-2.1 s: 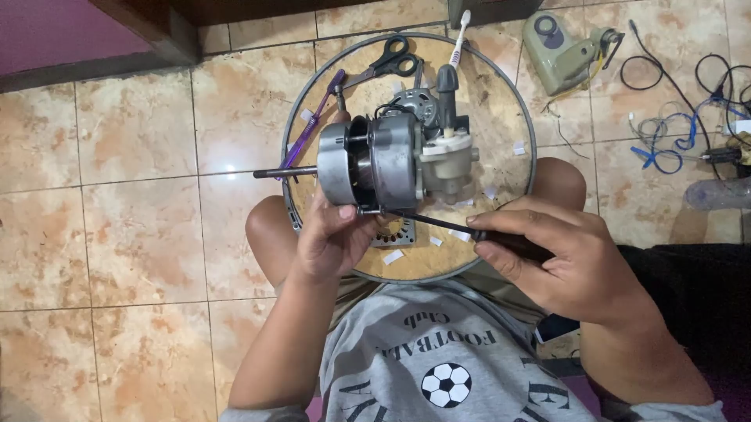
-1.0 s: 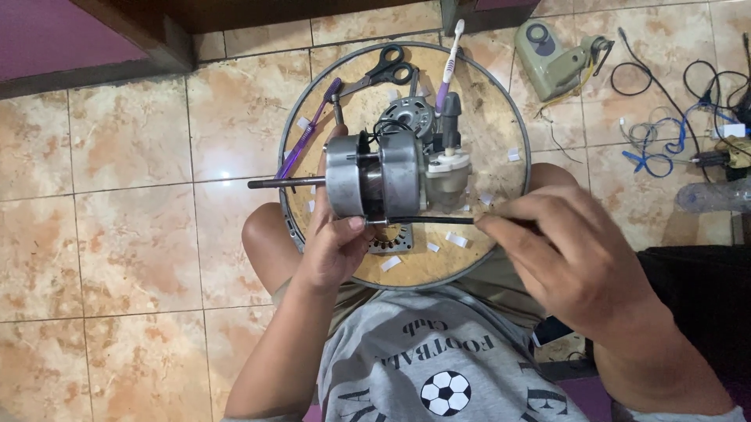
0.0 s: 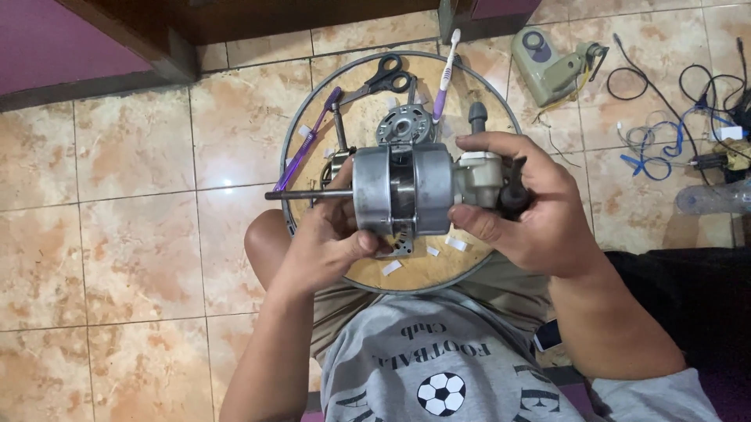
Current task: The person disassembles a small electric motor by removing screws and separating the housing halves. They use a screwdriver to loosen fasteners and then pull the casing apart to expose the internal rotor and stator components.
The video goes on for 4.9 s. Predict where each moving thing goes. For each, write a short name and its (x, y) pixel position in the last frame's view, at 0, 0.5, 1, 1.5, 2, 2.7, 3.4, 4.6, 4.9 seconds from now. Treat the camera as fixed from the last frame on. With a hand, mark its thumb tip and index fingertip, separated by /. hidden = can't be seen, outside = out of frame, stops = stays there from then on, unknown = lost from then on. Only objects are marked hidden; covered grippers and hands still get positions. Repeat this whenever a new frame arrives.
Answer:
silver electric fan motor with plastic gearbox: (422, 189) (399, 196) (370, 185) (356, 176) (361, 181) (367, 186) (365, 179) stops
screwdriver with dark brown handle: (513, 195) (477, 178) (475, 177) (465, 235) (455, 233) (453, 234) (456, 227) (431, 220) (428, 219)
left hand: (371, 242)/(360, 161) (373, 234)/(353, 152) (356, 213)/(362, 175) (345, 208)/(346, 172) (353, 215)/(346, 177) (361, 217)/(355, 181) (361, 206)/(358, 176) (368, 202)/(362, 178) (367, 201)/(362, 177)
right hand: (454, 221)/(464, 148) (440, 195)/(442, 147) (489, 222)/(483, 170) (480, 254)/(470, 223) (472, 253)/(462, 226) (458, 243)/(463, 231) (462, 219)/(470, 209) (448, 219)/(440, 207) (443, 218)/(436, 217)

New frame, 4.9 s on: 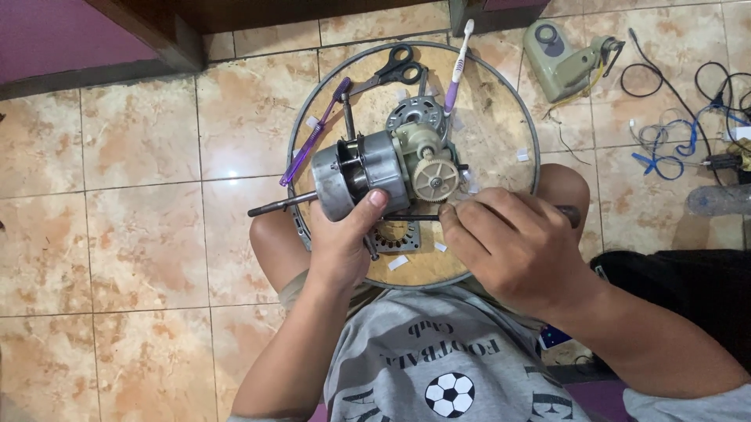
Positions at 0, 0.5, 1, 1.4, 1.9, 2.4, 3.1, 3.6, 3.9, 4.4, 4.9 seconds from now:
silver electric fan motor with plastic gearbox: (380, 172) (385, 172) (367, 165) (382, 163) (381, 163) (379, 165) (388, 160) (377, 164) (379, 165) (380, 168) (386, 173)
screwdriver with dark brown handle: (440, 218) (437, 215) (472, 197) (456, 215) (450, 215) (444, 209) (443, 213) (443, 221) stops
left hand: (378, 198)/(372, 174) (383, 196)/(381, 176) (345, 197)/(361, 165) (354, 215)/(369, 170) (354, 217)/(369, 181) (355, 218)/(365, 185) (365, 218)/(376, 177) (350, 221)/(360, 177) (351, 222)/(358, 177) (352, 224)/(361, 185) (356, 230)/(361, 201)
right hand: (456, 218)/(448, 216) (456, 223)/(448, 209) (477, 218)/(465, 212) (463, 226)/(459, 206) (458, 226)/(449, 213) (473, 220)/(449, 202) (450, 207)/(452, 212) (447, 231)/(445, 217) (450, 229)/(446, 221) (451, 231)/(447, 222) (449, 233)/(449, 227)

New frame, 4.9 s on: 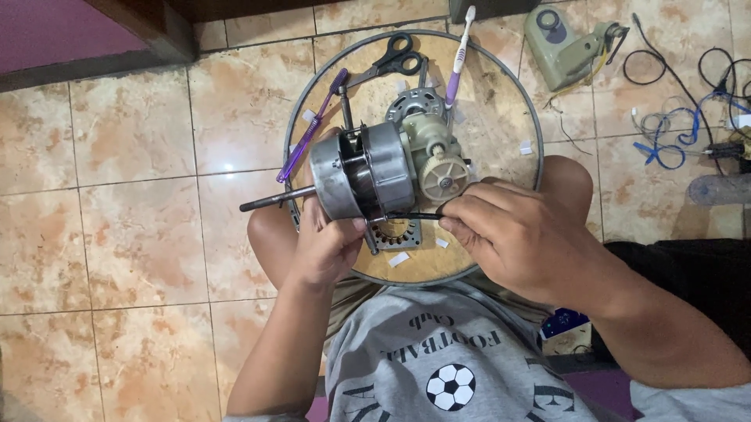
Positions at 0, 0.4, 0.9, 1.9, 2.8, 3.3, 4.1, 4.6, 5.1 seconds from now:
silver electric fan motor with plastic gearbox: (385, 166) (378, 165) (394, 177) (385, 184) (362, 168) (368, 171) (367, 174) (372, 177) (363, 178)
screwdriver with dark brown handle: (442, 217) (435, 212) (487, 186) (505, 184) (457, 221) (468, 220) (468, 224) (470, 225) (462, 229)
left hand: (355, 224)/(359, 195) (351, 222)/(355, 183) (365, 233)/(335, 135) (361, 233)/(337, 144) (314, 184)/(351, 158) (328, 188)/(363, 167) (322, 192)/(358, 170) (331, 199)/(349, 181) (314, 195)/(350, 171)
right hand: (451, 227)/(451, 221) (452, 219)/(438, 214) (443, 223)/(449, 126) (488, 156)/(439, 148) (457, 241)/(436, 206) (470, 234)/(464, 216) (472, 239)/(465, 221) (475, 242)/(467, 224) (474, 251)/(460, 234)

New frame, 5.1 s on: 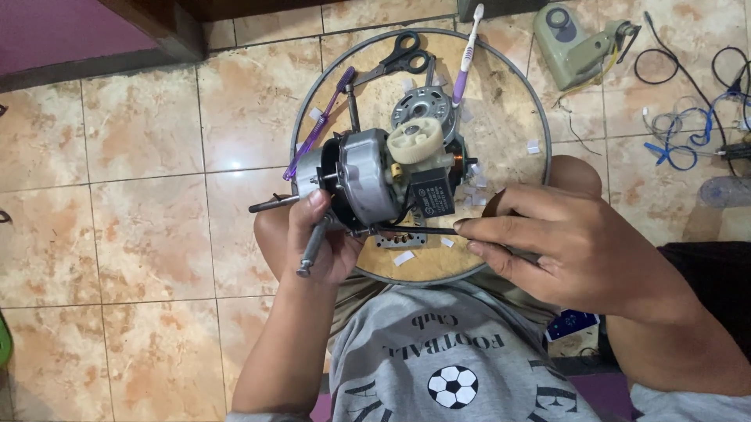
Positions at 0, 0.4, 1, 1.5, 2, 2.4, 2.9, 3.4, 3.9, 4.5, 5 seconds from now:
silver electric fan motor with plastic gearbox: (368, 178) (374, 183) (362, 179) (361, 178) (365, 180) (367, 178) (355, 168) (372, 173) stops
screwdriver with dark brown handle: (467, 232) (469, 236) (462, 225) (465, 234) (461, 229) (458, 214) (464, 215) (469, 221) (470, 222) stops
left hand: (319, 196)/(355, 171) (329, 208)/(329, 198) (316, 200)/(340, 169) (312, 199)/(337, 167) (320, 199)/(343, 175) (325, 199)/(350, 174) (311, 192)/(336, 167) (337, 208)/(324, 146) (330, 203)/(329, 146) (329, 205)/(336, 163) (327, 207)/(341, 172)
right hand: (479, 254)/(465, 236) (475, 249)/(465, 231) (475, 229)/(460, 226) (474, 255)/(461, 235) (472, 248)/(456, 233) (468, 211)/(457, 212) (466, 227)/(455, 210) (469, 236)/(466, 218) stops

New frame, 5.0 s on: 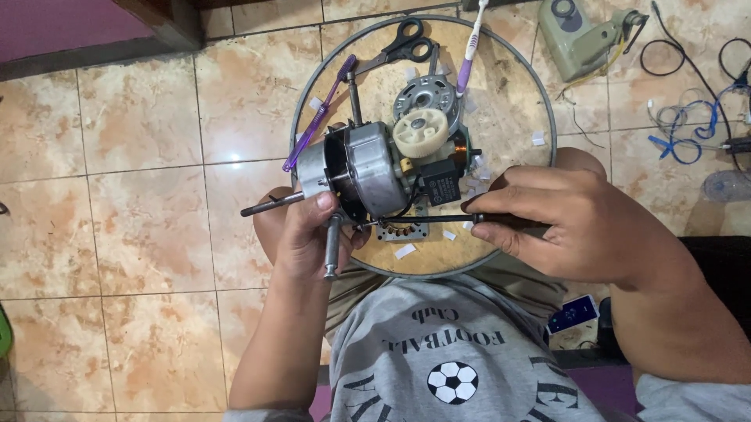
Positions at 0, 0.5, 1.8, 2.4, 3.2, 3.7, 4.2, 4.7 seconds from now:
silver electric fan motor with plastic gearbox: (373, 170) (378, 173) (367, 169) (371, 173) (379, 175) (385, 192) (366, 174) (389, 165)
screwdriver with dark brown handle: (479, 217) (474, 214) (466, 208) (472, 219) (471, 209) (509, 173) (495, 217) (457, 235)
left hand: (326, 201)/(341, 166) (334, 203)/(336, 143) (322, 195)/(333, 163) (326, 204)/(343, 185) (335, 199)/(360, 191) (356, 236)/(339, 152) (324, 203)/(353, 175) (341, 194)/(356, 179)
right hand: (478, 233)/(475, 214) (473, 228)/(477, 212) (471, 220)/(460, 200) (479, 233)/(471, 212) (471, 197)/(489, 217) (459, 204)/(462, 168) (444, 229)/(460, 211) (414, 208)/(410, 207)

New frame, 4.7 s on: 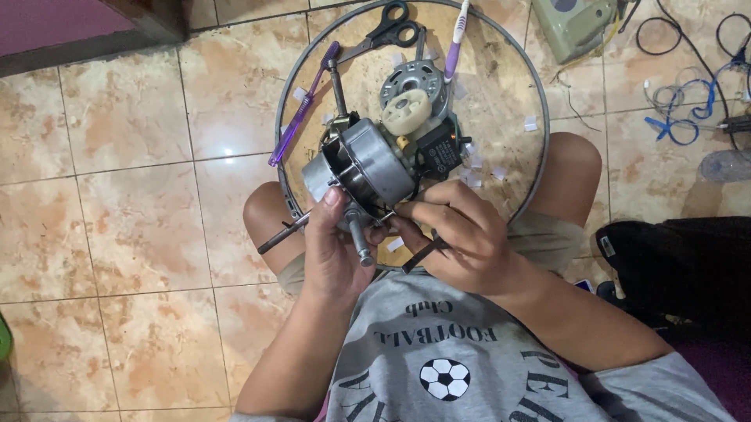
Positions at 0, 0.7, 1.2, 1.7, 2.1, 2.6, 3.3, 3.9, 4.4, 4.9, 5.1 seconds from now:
silver electric fan motor with plastic gearbox: (375, 163) (353, 193) (376, 196) (388, 193) (388, 198) (387, 187) (378, 183) (377, 178) (376, 191) (384, 199) (385, 199)
screwdriver with dark brown handle: (439, 241) (526, 137) (469, 152) (445, 153) stops
left hand: (327, 195)/(343, 178) (324, 236)/(294, 161) (354, 245)/(320, 160) (366, 237)/(335, 159) (354, 233)/(341, 162) (360, 222)/(351, 168) (366, 228)/(339, 167) (367, 224)/(333, 163) (348, 230)/(333, 163) (367, 247)/(344, 163) (368, 249)/(344, 164)
right hand: (401, 209)/(396, 208) (508, 157)/(527, 112) (473, 171)/(481, 138) (475, 171)/(476, 158) (404, 227)/(393, 216) (394, 235)/(381, 218) (384, 235)/(379, 222) (383, 235)/(372, 215) (395, 226)/(382, 213) (395, 234)/(391, 220) (397, 236)/(396, 223)

